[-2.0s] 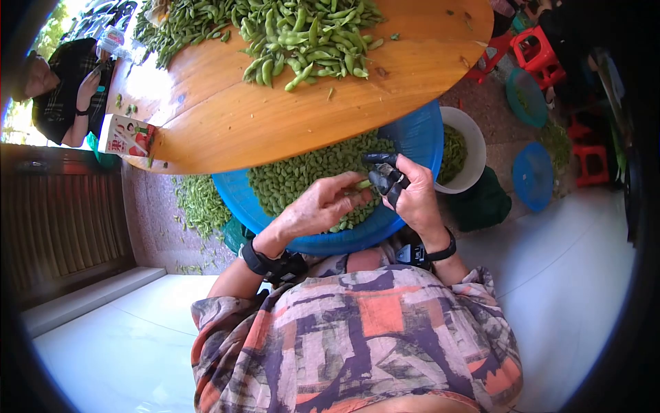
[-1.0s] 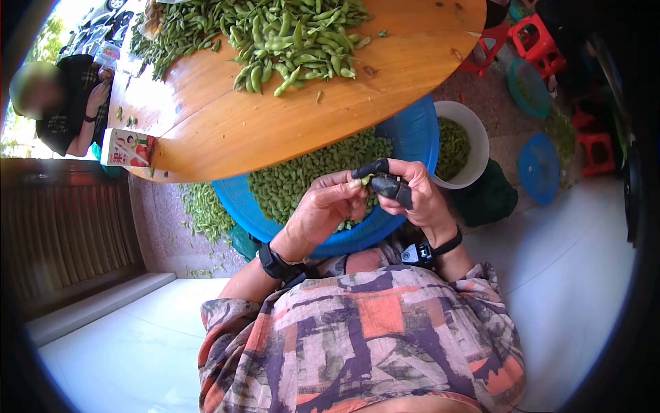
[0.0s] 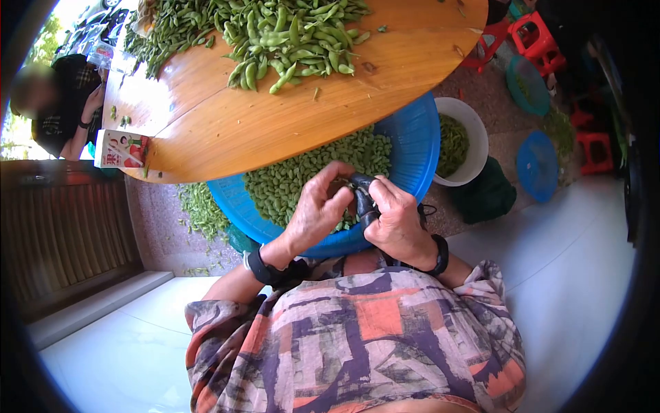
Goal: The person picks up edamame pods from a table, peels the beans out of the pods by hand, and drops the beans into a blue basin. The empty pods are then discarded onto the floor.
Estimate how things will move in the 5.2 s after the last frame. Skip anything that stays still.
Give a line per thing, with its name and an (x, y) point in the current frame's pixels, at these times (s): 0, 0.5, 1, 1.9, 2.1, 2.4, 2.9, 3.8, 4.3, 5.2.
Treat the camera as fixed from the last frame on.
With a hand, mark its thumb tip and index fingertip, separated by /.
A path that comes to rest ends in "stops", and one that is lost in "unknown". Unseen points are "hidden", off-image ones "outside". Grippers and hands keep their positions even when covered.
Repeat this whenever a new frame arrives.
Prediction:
green edamame pod: hidden hidden hidden (364, 177) (364, 178) (360, 172) (346, 173) hidden hidden hidden
green edamame pod: (284, 78) (284, 78) (284, 78) (284, 78) (284, 78) (284, 78) (284, 78) (264, 75) (356, 145) (494, 130)
left hand: (347, 194)/(355, 180) (325, 130)/(326, 122) (364, 158)/(359, 155) (351, 182)/(354, 190) (349, 173)/(358, 182) (359, 185)/(349, 175) (350, 175)/(359, 180) (273, 85)/(271, 75) (349, 162)/(348, 154) (457, 189)/(458, 178)
right hand: (374, 207)/(367, 192) (490, 154)/(491, 126) (485, 165)/(485, 139) (385, 178)/(366, 178) (391, 173)/(366, 174) (377, 186)/(362, 169) (372, 187)/(360, 170) (488, 162)/(486, 134) (380, 162)/(362, 165) (504, 144)/(495, 136)

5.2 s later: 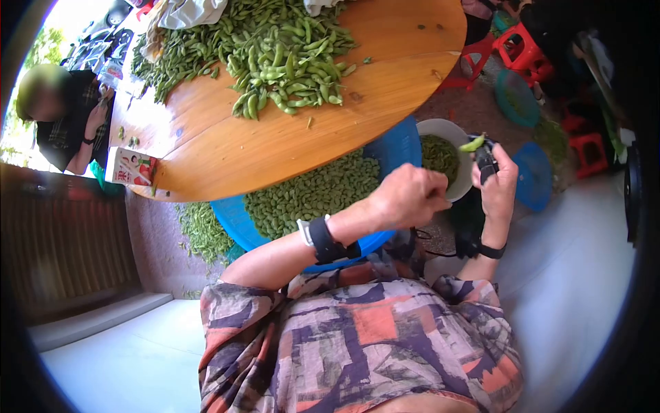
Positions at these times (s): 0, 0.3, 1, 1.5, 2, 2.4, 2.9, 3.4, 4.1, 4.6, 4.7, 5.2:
green edamame pod: (473, 145) (447, 164) (350, 176) (341, 178) (368, 176) hidden hidden hidden hidden hidden hidden hidden
green edamame pod: (280, 103) (280, 103) (280, 103) (280, 103) (280, 103) (284, 106) (266, 104) (344, 144) (350, 153) (358, 179) (360, 177) (360, 210)
left hand: (439, 201)/(439, 191) (445, 169)/(438, 153) (349, 178)/(360, 180) (338, 180)/(347, 188) (350, 205)/(359, 197) (268, 114)/(283, 102) (275, 101)/(276, 97) (340, 155)/(338, 149) (339, 170)/(333, 154) (343, 181)/(342, 155) (348, 185)/(350, 157) (361, 200)/(358, 198)
right hand: (482, 155)/(473, 150) (455, 175)/(450, 171) (365, 207)/(363, 192) (363, 199)/(357, 181) (388, 183)/(382, 188) (476, 177)/(473, 149) (400, 163)/(387, 146) (360, 161)/(348, 161) (375, 165)/(357, 166) (380, 169)/(362, 177) (381, 178)/(368, 188) (382, 210)/(381, 205)

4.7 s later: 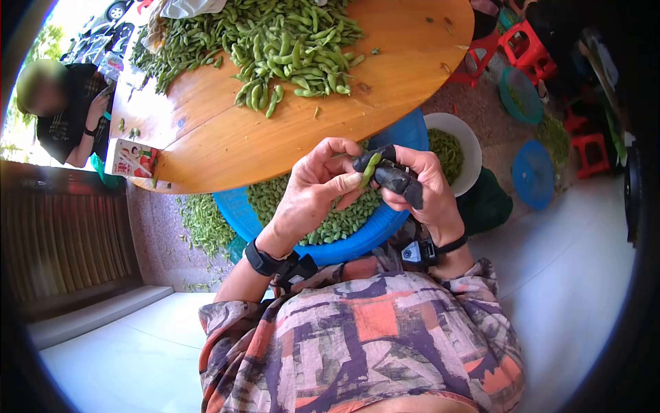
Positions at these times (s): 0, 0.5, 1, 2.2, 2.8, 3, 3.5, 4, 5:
green edamame pod: (369, 169) (368, 203) (372, 187) (358, 178) (360, 179) (360, 177) (364, 173) (390, 167) (357, 180)
left hand: (357, 177)/(358, 149) (370, 192)/(366, 190) (374, 197)/(369, 189) (356, 183)/(371, 167) (355, 177)/(364, 189) (354, 178)/(366, 183) (354, 185)/(366, 176) (373, 200)/(379, 198) (367, 192)/(366, 188)
right hand: (391, 170)/(377, 181) (391, 203)/(390, 198) (391, 202)/(393, 198) (373, 193)/(373, 185) (378, 184)/(374, 187) (379, 185)/(372, 188) (377, 182)/(375, 181) (416, 171)/(398, 175) (384, 187)/(373, 190)

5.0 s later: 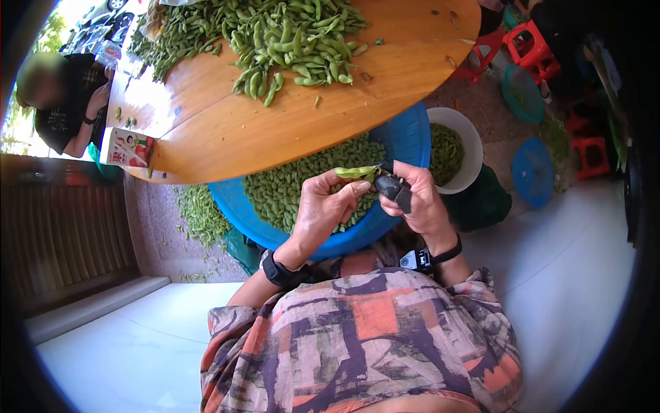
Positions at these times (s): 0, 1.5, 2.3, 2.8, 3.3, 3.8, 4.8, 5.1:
green edamame pod: (305, 82) (305, 82) (313, 98) (351, 147) (345, 164) (340, 168) hidden hidden
green edamame pod: (271, 95) (271, 95) (271, 95) (271, 95) (271, 95) (271, 95) (255, 89) (261, 91)
left hand: (367, 185)/(366, 180) (289, 126)/(306, 113) (313, 101)/(311, 88) (341, 153)/(339, 157) (347, 174)/(339, 182) (338, 169)/(346, 190) (268, 101)/(265, 98) (259, 96)/(252, 96)
right hand: (386, 181)/(373, 183) (490, 164)/(485, 146) (393, 148)/(378, 125) (371, 152)/(349, 148) (362, 182)/(348, 170) (357, 187)/(347, 174) (482, 164)/(476, 136) (467, 161)/(461, 135)

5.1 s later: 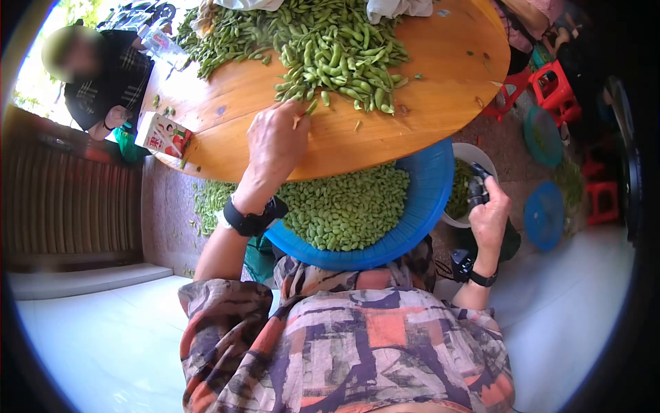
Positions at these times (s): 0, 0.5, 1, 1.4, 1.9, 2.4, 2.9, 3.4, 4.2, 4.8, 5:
green edamame pod: (310, 107) (380, 184) (384, 198) (380, 194) (380, 192) (384, 209) (377, 205) (374, 201) (373, 212) (368, 209) (367, 211)
left hand: (306, 111)/(298, 110) (372, 191)/(371, 195) (371, 202)/(371, 203) (381, 201)/(375, 198) (375, 194)/(379, 216) (381, 212)/(374, 224) (374, 210)/(367, 225) (370, 203)/(373, 209) (367, 216)/(370, 208) (363, 216)/(368, 210) (361, 218)/(366, 214)
right hand: (484, 196)/(480, 171) (397, 203)/(381, 197) (398, 204)/(386, 205) (388, 203)/(383, 202) (389, 201)/(385, 199) (398, 202)/(387, 184) (387, 207)/(377, 188) (385, 204)/(383, 184) (387, 214)/(375, 191) (385, 210)/(373, 192) (381, 211)/(369, 194)

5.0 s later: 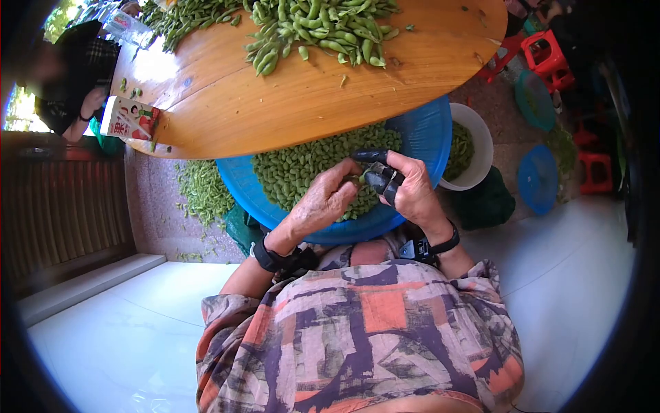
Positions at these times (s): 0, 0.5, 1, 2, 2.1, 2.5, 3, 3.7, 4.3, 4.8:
green edamame pod: (360, 178) (361, 178) (359, 180) (377, 173) (377, 176) (367, 174) (368, 176) hidden hidden hidden
short green edamame pod: (303, 52) (303, 52) (303, 52) (303, 52) (303, 52) (303, 52) (303, 52) (302, 55) (376, 163) (372, 176)
left hand: (354, 185)/(359, 181) (364, 187)/(362, 188) (353, 188)/(358, 187) (376, 177)/(376, 185) (372, 178)/(375, 187) (363, 176)/(360, 190) (369, 179)/(365, 183) (309, 57)/(297, 56) (374, 171)/(363, 159) (369, 180)/(365, 159)
right hand: (376, 177)/(361, 159) (378, 175)/(363, 163) (379, 179)/(365, 162) (400, 179)/(385, 177) (399, 180)/(385, 180) (389, 177)/(376, 159) (383, 169)/(372, 146) (482, 152)/(477, 133) (397, 180)/(376, 156) (388, 187)/(375, 169)

